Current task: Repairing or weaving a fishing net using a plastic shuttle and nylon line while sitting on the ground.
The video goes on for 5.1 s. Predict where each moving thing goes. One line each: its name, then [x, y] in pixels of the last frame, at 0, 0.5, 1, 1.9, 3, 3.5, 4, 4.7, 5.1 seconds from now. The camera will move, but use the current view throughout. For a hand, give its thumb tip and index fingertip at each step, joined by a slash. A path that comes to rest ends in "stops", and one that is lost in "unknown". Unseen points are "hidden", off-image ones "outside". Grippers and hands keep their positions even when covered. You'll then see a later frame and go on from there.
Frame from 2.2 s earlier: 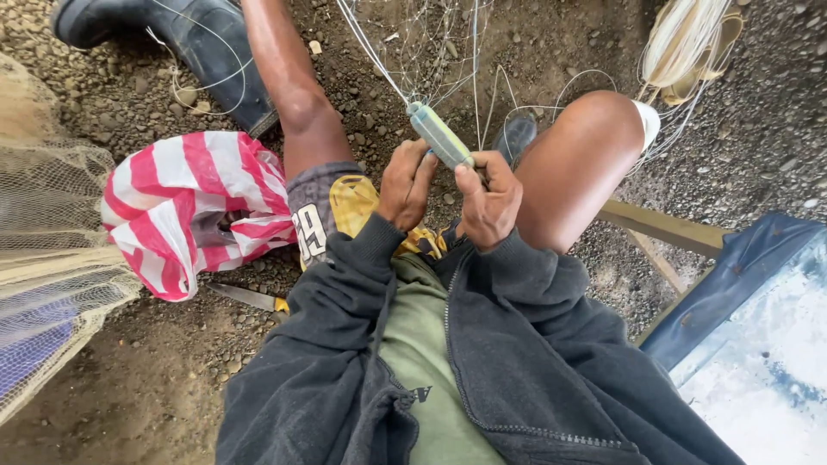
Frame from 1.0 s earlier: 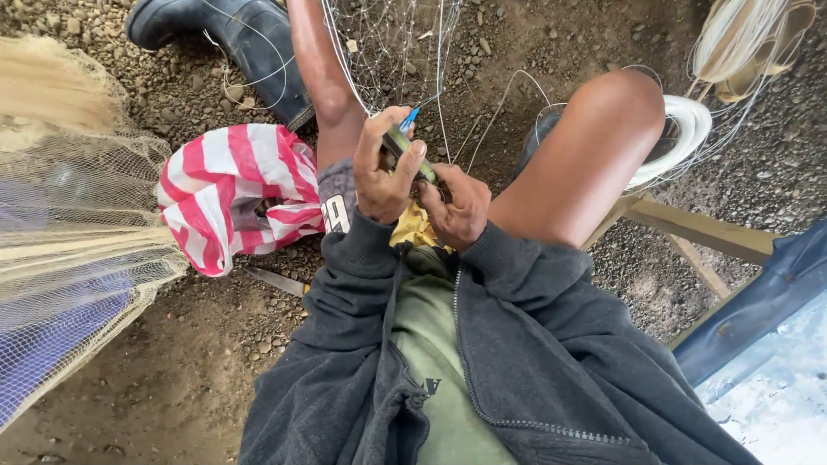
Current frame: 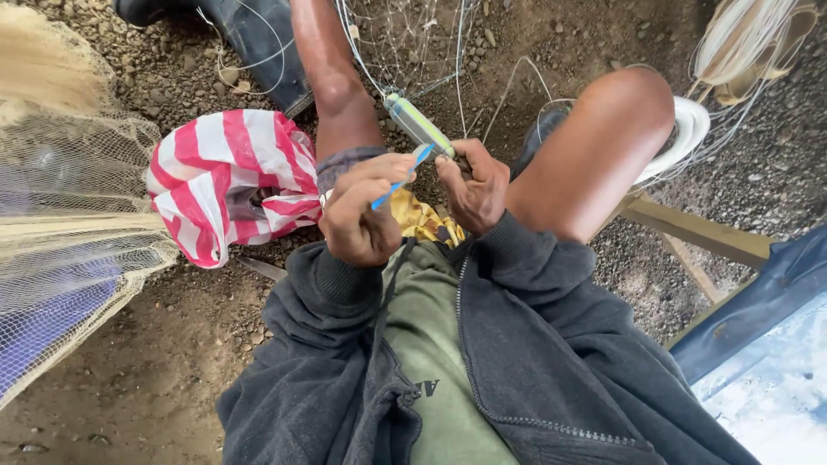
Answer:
blue plastic netting shuttle: [402, 178] [416, 157] [404, 169] [397, 228] [411, 236] [373, 238] [394, 278] [467, 277] [420, 264]
green net float on nylon line: [419, 125] [430, 122] [434, 130] [428, 135] [425, 146] [430, 142] [435, 140] [463, 135] [486, 135]
left hand: [385, 192]/[387, 180] [408, 156]/[422, 146] [434, 182]/[460, 170] [400, 230]/[410, 220] [424, 209]/[435, 191] [411, 222]/[426, 206] [423, 250]/[435, 237] [478, 246]/[486, 230] [449, 239]/[464, 224]
right hand: [442, 156]/[442, 157] [451, 152]/[452, 154] [456, 160]/[457, 158] [449, 170]/[454, 162] [453, 179]/[452, 183] [460, 178]/[455, 182] [460, 173]/[454, 175] [491, 169]/[474, 172] [507, 162]/[497, 187]

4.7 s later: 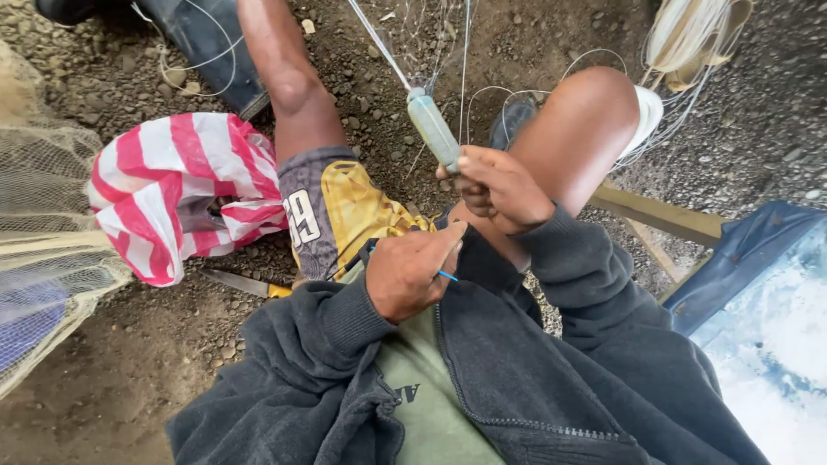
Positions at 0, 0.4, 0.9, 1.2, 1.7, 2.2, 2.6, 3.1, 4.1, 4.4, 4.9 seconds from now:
blue plastic netting shuttle: [445, 275] [396, 264] [328, 212] [375, 261] [415, 130] [414, 93] [393, 85] [342, 146] [411, 100] [451, 90] [358, 90]
green net float on nylon line: [434, 129] [457, 129] [476, 96] [494, 70] [431, 106] [391, 100] [379, 87] [391, 83] [436, 75] [424, 95] [329, 88]
left hand: [454, 242]/[462, 226] [425, 237]/[439, 221] [337, 179]/[339, 174] [370, 272]/[380, 246] [403, 135]/[401, 98] [421, 138]/[411, 77] [417, 94]/[401, 49] [341, 162]/[316, 104] [388, 121]/[397, 106] [427, 124]/[429, 75] [368, 115]/[278, 58]
right hand: [464, 163]/[447, 167] [480, 155]/[471, 181] [492, 125]/[493, 150] [507, 100]/[505, 126] [446, 142]/[457, 148] [411, 145]/[418, 144] [400, 145]/[411, 143] [412, 120]/[413, 135] [454, 111]/[461, 117] [445, 121]/[450, 119] [355, 125]/[362, 116]

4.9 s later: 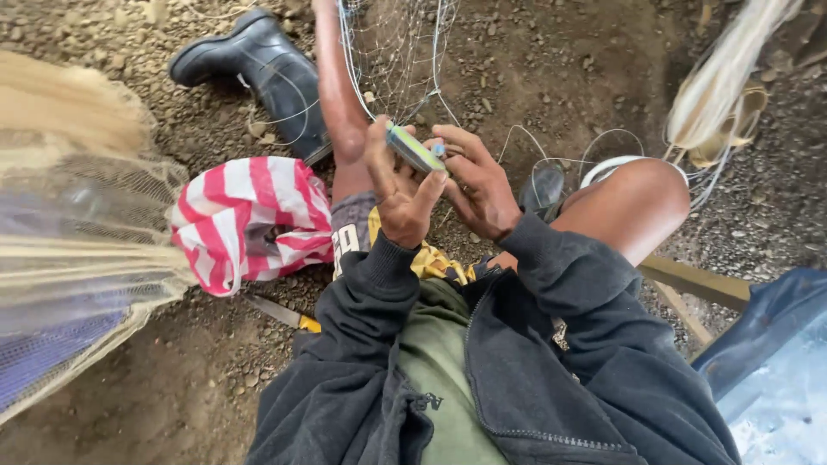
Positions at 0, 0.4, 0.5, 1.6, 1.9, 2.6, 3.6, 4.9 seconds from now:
blue plastic netting shuttle: [437, 151] [317, 181] [239, 211] [524, 281] [357, 221] [382, 292] [426, 128] [379, 244]
green net float on nylon line: [415, 149] [410, 156] [420, 152] [498, 136] [490, 153] [487, 175] [409, 157] [428, 155]
left hand: [443, 171]/[377, 124] [334, 180]/[348, 168] [284, 225]/[264, 203] [514, 285]/[548, 272] [390, 252]/[417, 243] [399, 298]/[417, 293] [389, 156]/[382, 131] [383, 251]/[383, 229]
right hand: [435, 179]/[438, 172] [429, 185]/[444, 178] [437, 183]/[451, 176] [502, 171]/[519, 160] [504, 181]/[517, 169] [516, 194]/[511, 213] [431, 183]/[434, 192] [449, 193]/[461, 177]

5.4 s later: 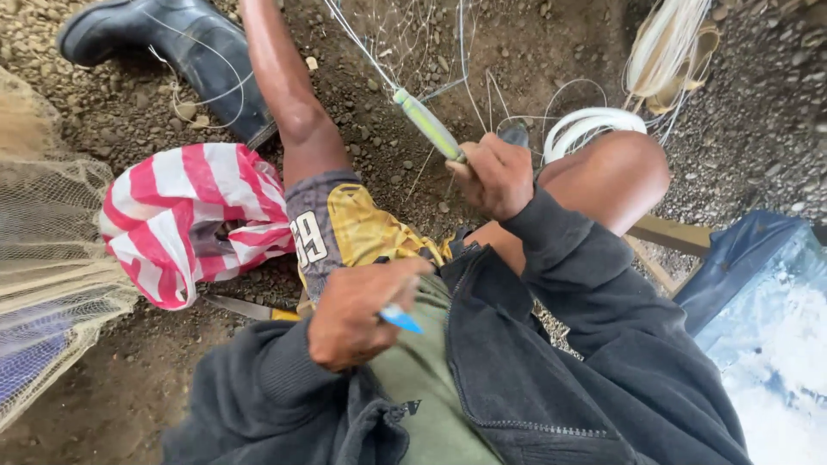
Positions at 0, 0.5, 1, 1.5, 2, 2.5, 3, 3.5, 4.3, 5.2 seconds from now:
blue plastic netting shuttle: [397, 319] [360, 337] [425, 127] [430, 148] [392, 138] [321, 157] [309, 151] [314, 150] [374, 273] [397, 216]
green net float on nylon line: [428, 124] [420, 156] [425, 160] [416, 151] [381, 167] [337, 179] [332, 182] [343, 174] [413, 153] [435, 156]
left hand: [409, 286]/[430, 266] [379, 312]/[395, 297] [465, 149]/[463, 156] [400, 161]/[396, 137] [418, 153]/[383, 138] [342, 159]/[261, 141] [331, 155]/[290, 121] [277, 165]/[291, 142] [393, 255]/[408, 248] [417, 217]/[422, 221]
right hand: [450, 163]/[458, 148] [447, 183]/[448, 202] [453, 185]/[450, 205] [431, 182]/[438, 194] [389, 194]/[406, 196] [365, 204]/[384, 205] [354, 209]/[372, 205] [368, 199]/[379, 192] [435, 187]/[445, 182] [462, 189]/[456, 205]

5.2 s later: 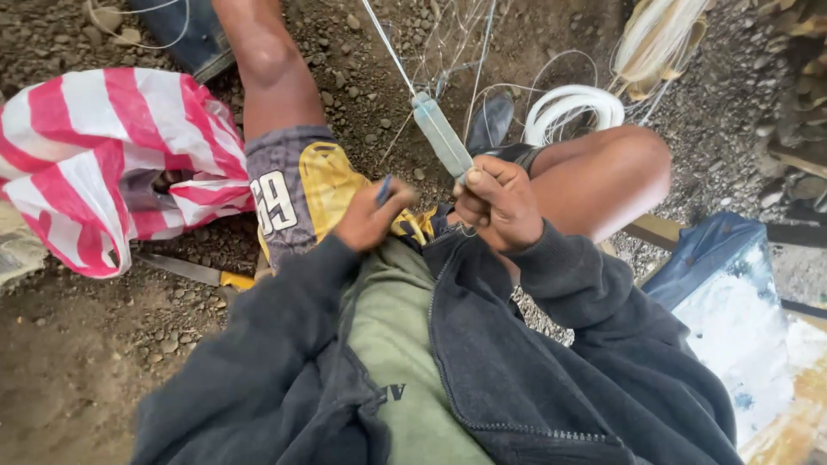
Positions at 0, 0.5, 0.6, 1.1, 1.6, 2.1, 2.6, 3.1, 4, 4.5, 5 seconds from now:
blue plastic netting shuttle: [384, 192] [490, 123] [482, 125] [421, 138] [406, 182] [357, 273] [334, 298] [326, 205] [354, 110] [406, 162] [405, 163]
green net float on nylon line: [442, 134] [461, 126] [456, 128] [401, 147] [397, 154] [419, 152] [429, 153] [434, 139] [431, 148] [428, 153] [426, 153]
left hand: [407, 195]/[412, 200] [496, 161]/[503, 134] [463, 155]/[468, 159] [410, 179]/[388, 135] [380, 197]/[381, 187] [375, 275]/[376, 245] [358, 288]/[380, 277] [382, 220]/[412, 209] [426, 153]/[428, 159] [392, 162]/[395, 155] [390, 163]/[392, 153]
right hand: [470, 175]/[460, 192] [485, 155]/[467, 176] [482, 159]/[470, 184] [415, 194]/[427, 200] [414, 195]/[433, 194] [441, 184]/[450, 185] [452, 187]/[455, 199] [462, 174]/[451, 195] [459, 182]/[457, 198] [437, 195]/[444, 211] [438, 193]/[446, 209]

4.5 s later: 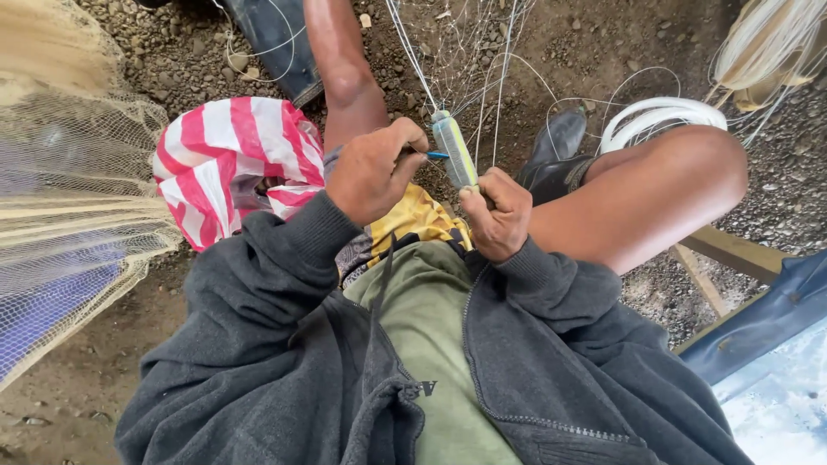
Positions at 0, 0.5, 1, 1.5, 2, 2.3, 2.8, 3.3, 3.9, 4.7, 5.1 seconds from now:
blue plastic netting shuttle: [432, 156] [432, 158] [426, 159] [439, 149] [421, 158] [392, 147] [441, 161] [456, 199] [474, 248] [413, 271] [432, 307]
green net float on nylon line: [454, 150] [450, 149] [450, 151] [444, 149] [442, 148] [438, 152] [446, 153] [442, 155] [436, 157] [438, 164] [437, 166]
left hand: [419, 156]/[421, 149] [419, 159]/[420, 149] [408, 162]/[415, 153] [424, 150]/[422, 139] [443, 162]/[464, 158] [443, 176]/[447, 178] [464, 207]/[464, 198] [483, 157]/[462, 172] [516, 337]/[520, 328] [436, 250]/[445, 232] [450, 275]/[466, 257]
right hand: [460, 188]/[469, 205] [460, 185]/[470, 202] [455, 186]/[463, 201] [452, 185]/[459, 198] [457, 186]/[460, 202] [454, 188]/[466, 207] [464, 188]/[475, 208] [479, 168]/[466, 172] [453, 191]/[457, 207] [449, 205]/[458, 216] [452, 208]/[454, 215]

